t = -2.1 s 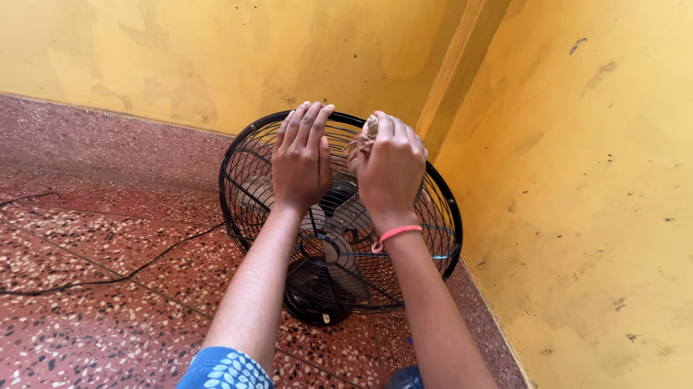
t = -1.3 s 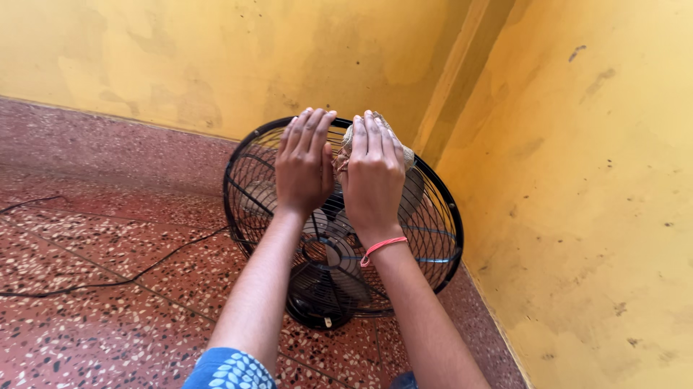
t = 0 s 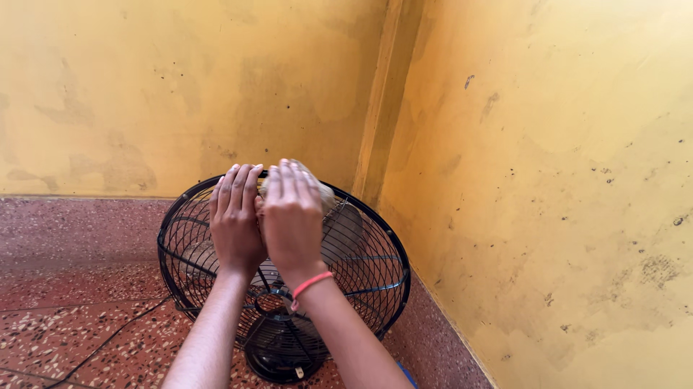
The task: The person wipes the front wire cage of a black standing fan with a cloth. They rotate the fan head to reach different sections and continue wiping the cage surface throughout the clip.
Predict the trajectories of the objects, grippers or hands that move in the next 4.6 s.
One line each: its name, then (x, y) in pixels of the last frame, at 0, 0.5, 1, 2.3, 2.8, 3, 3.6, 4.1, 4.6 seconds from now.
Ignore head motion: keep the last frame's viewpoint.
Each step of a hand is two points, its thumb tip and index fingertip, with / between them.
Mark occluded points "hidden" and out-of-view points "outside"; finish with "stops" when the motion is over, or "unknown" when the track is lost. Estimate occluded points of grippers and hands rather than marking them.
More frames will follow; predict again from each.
black wire-cage fan: (284, 270) (286, 271) (288, 266) (299, 268) (297, 267) (298, 266) (293, 264) (289, 264) (284, 262)
brown cloth: (298, 192) (315, 204) (332, 215) (379, 248) (382, 253) (370, 242) (390, 263) (352, 232) (367, 271)
left hand: (260, 197)/(255, 166) (256, 198)/(256, 169) (259, 197)/(259, 167) (344, 210)/(344, 190) (340, 211)/(348, 188) (341, 210)/(347, 186) (341, 210)/(347, 189) (323, 217)/(324, 181) (326, 216)/(324, 182)
right hand: (270, 193)/(276, 166) (296, 207)/(302, 174) (332, 217)/(342, 183) (381, 234)/(388, 221) (386, 242)/(394, 227) (372, 226)/(380, 209) (394, 253)/(404, 237) (320, 238)/(334, 207) (355, 261)/(370, 244)

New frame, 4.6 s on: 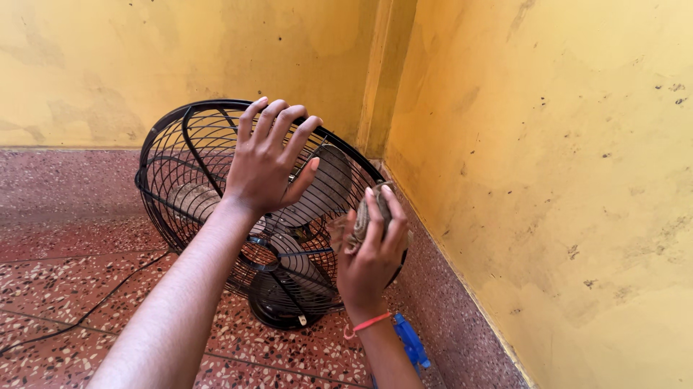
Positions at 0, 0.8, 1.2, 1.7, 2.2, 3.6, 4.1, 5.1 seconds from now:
brown cloth: (365, 221) (360, 225) (332, 202) (346, 233) (321, 266) (357, 181) (395, 219) (340, 155)
right hand: (350, 211)/(369, 191) (346, 213)/(372, 193) (296, 214)/(336, 166) (314, 240)/(370, 210) (298, 278)/(308, 250) (345, 162)/(357, 147) (392, 202)/(398, 192) (331, 141)/(339, 132)

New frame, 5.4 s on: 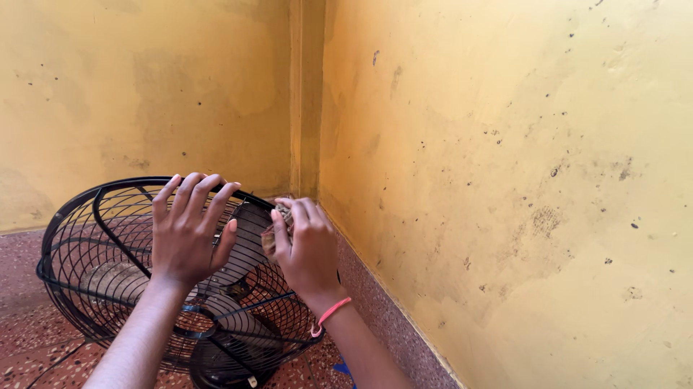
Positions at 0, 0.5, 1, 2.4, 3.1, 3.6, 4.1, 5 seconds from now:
black wire-cage fan: (191, 278) (194, 279) (198, 276) (210, 272) (214, 272) (214, 272) (216, 271) (219, 262)
brown cloth: (278, 225) (320, 258) (332, 269) (336, 316) (339, 290) (328, 330) (300, 308) (294, 324)
right hand: (275, 211)/(280, 202) (322, 240)/(322, 233) (327, 247)/(328, 237) (345, 291)/(339, 286) (346, 274)/(351, 267) (307, 341)/(337, 306) (288, 329)/(308, 321) (280, 353)/(267, 334)

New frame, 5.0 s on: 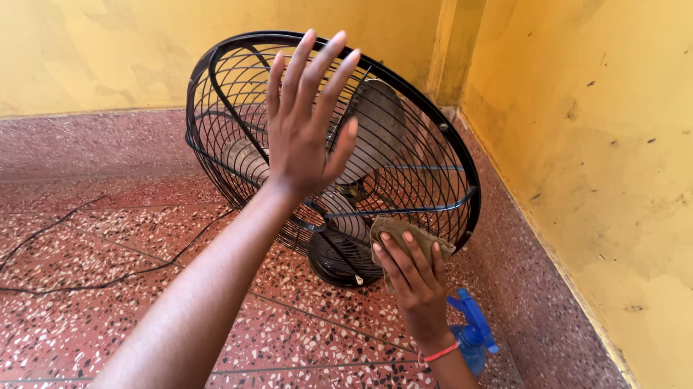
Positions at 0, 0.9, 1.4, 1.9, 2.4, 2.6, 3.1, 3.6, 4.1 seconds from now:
black wire-cage fan: (332, 157) (341, 175) (337, 173) (337, 173) (336, 175) (335, 176) (330, 173) (328, 170) (338, 166)
brown cloth: (408, 244) (435, 230) (426, 233) (422, 240) (418, 249) (436, 237) (422, 239) (406, 241) (376, 241)
left hand: (349, 118)/(347, 61) (335, 215)/(344, 186) (351, 232)/(337, 192) (346, 230)/(337, 198) (342, 231)/(336, 201) (341, 232)/(335, 203) (336, 231)/(332, 203) (342, 209)/(331, 169) (352, 183)/(346, 139)
right hand: (389, 270)/(378, 248) (422, 261)/(410, 238) (417, 263)/(409, 231) (414, 263)/(408, 237) (403, 268)/(402, 241) (425, 264)/(431, 234) (407, 260)/(410, 239) (392, 256)/(395, 238) (359, 262)/(362, 238)

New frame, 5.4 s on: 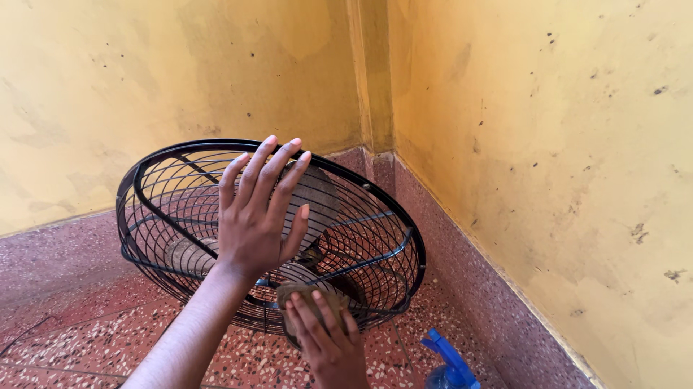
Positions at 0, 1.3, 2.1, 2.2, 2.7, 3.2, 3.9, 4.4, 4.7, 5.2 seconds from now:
black wire-cage fan: (272, 240) (265, 239) (257, 243) (255, 245) (247, 246) (247, 263) (240, 258) (235, 262) (234, 264) (220, 263)
brown cloth: (309, 306) (316, 287) (303, 297) (303, 291) (304, 284) (345, 271) (282, 285) (312, 233) (275, 295) (290, 222)
left hand: (306, 203)/(305, 154) (305, 204)/(303, 156) (305, 205)/(300, 158) (305, 207)/(300, 158) (302, 206)/(294, 158) (296, 206)/(294, 157) (279, 197)/(267, 148) (277, 197)/(263, 150) (276, 197)/(265, 150) (258, 219)/(241, 165)
right hand: (297, 335)/(292, 308) (308, 320)/(292, 298) (302, 328)/(280, 308) (308, 317)/(285, 300) (307, 318)/(287, 291) (357, 305)/(340, 269) (287, 312)/(254, 291) (325, 267)/(302, 231) (281, 324)/(248, 307) (304, 260)/(275, 229)

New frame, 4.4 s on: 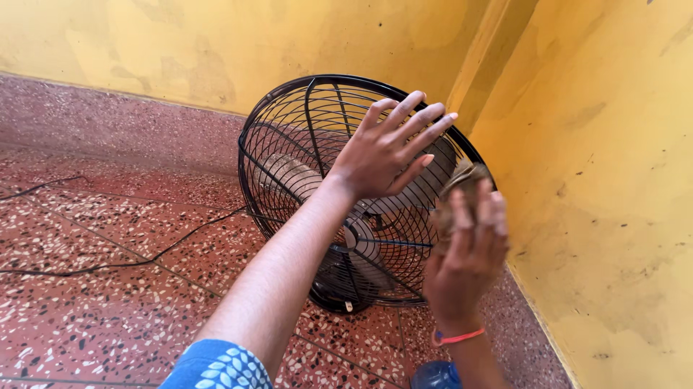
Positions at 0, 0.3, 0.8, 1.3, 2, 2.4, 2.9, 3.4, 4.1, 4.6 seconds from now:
black wire-cage fan: (368, 194) (365, 196) (363, 190) (363, 189) (363, 189) (359, 188) (352, 190) (352, 189) (359, 185) (360, 185)
brown cloth: (459, 197) (371, 236) (445, 181) (453, 169) (450, 154) (381, 202) (398, 186) (406, 111) (364, 158) (358, 98)
left hand: (430, 156)/(449, 114) (429, 156)/(448, 114) (414, 167)/(430, 118) (406, 168)/(430, 125) (364, 142)/(371, 93) (362, 138)/(367, 92) (366, 142)/(367, 94) (363, 173)/(354, 108) (350, 208)/(319, 137) (352, 204)/(315, 138)
right hand: (450, 229)/(458, 192) (362, 263)/(349, 237) (435, 216)/(433, 180) (446, 209)/(443, 167) (449, 185)/(445, 150) (387, 225)/(369, 203) (396, 216)/(375, 191) (416, 151)/(390, 117) (376, 185)/(354, 165) (369, 141)/(344, 114)

